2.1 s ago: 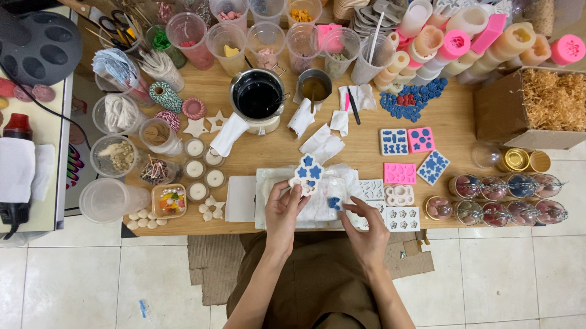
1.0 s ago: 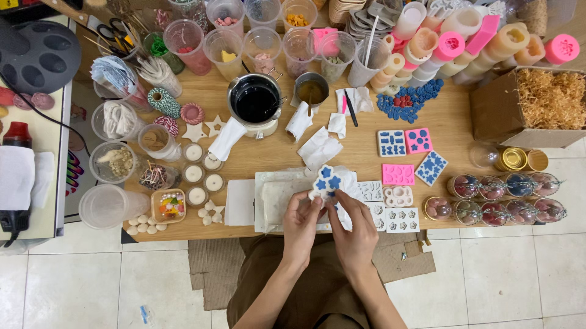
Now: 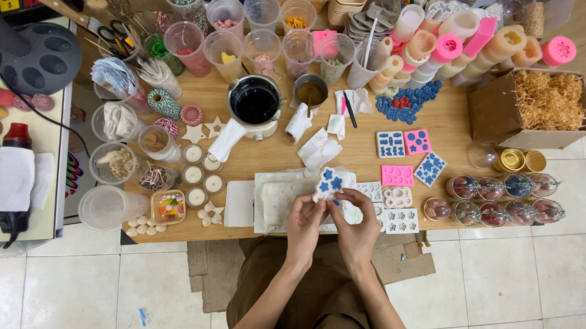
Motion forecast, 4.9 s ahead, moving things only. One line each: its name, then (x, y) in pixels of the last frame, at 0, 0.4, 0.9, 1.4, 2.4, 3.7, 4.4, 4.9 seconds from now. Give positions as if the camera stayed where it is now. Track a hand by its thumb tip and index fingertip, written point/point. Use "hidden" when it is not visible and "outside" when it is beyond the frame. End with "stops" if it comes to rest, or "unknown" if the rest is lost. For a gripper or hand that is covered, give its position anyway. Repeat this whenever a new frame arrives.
white silicone flower mold: (328, 185) (322, 187) (292, 186) (286, 209) stops
bunch of small blue wax flowers: (331, 205) (331, 205) (331, 205) (331, 205) (331, 205) (336, 204) (349, 203) (362, 188)
left hand: (322, 201)/(322, 198) (316, 201)/(316, 200) (286, 198)/(287, 197) (278, 219)/(273, 214) (291, 223)/(286, 209) (316, 240)/(315, 226) (312, 233)/(314, 221) (309, 227)/(309, 222)
right hand: (330, 204)/(345, 191) (335, 208)/(341, 192) (336, 219)/(339, 204) (334, 214)/(336, 205) (335, 212)/(341, 193) (329, 205)/(334, 195) (351, 192)/(344, 196) (363, 173)/(354, 180)

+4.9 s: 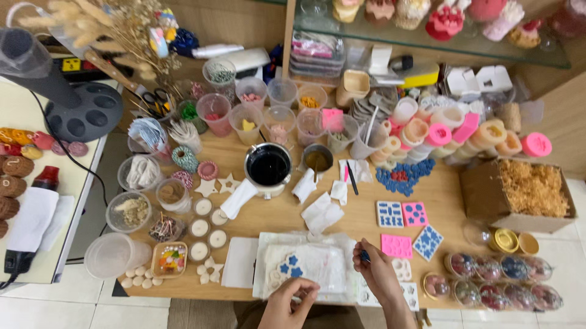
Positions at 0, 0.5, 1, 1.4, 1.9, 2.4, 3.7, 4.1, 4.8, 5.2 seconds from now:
white silicone flower mold: (287, 271) (291, 272) (296, 273) (299, 274) (355, 295) (365, 319) (371, 309) (369, 310) (375, 310) (371, 314)
bunch of small blue wax flowers: (364, 257) (318, 135) hidden hidden hidden hidden hidden hidden hidden hidden
left hand: (313, 294)/(313, 289) (291, 258)/(288, 247) (290, 264)/(287, 254) (310, 292)/(294, 252) (347, 281)/(347, 269) (358, 293)/(361, 297) (353, 280)/(359, 288) (352, 280)/(361, 290) (356, 284)/(360, 292) (359, 285)/(363, 290)
right hand: (365, 242)/(357, 248) (328, 116)/(315, 124) (322, 94)/(309, 101) (349, 261)/(341, 250) (381, 285)/(365, 278) (379, 298)/(370, 305) (375, 294)/(372, 275) (374, 294)/(379, 273) (379, 295)/(392, 283) (378, 295)/(379, 273)

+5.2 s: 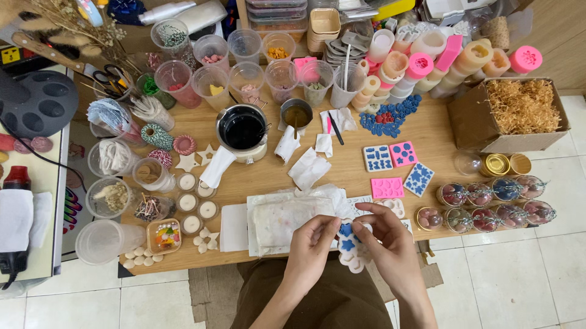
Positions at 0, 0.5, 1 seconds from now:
right hand: (357, 228)/(358, 208) (358, 227)/(372, 215) (362, 225)/(372, 215)

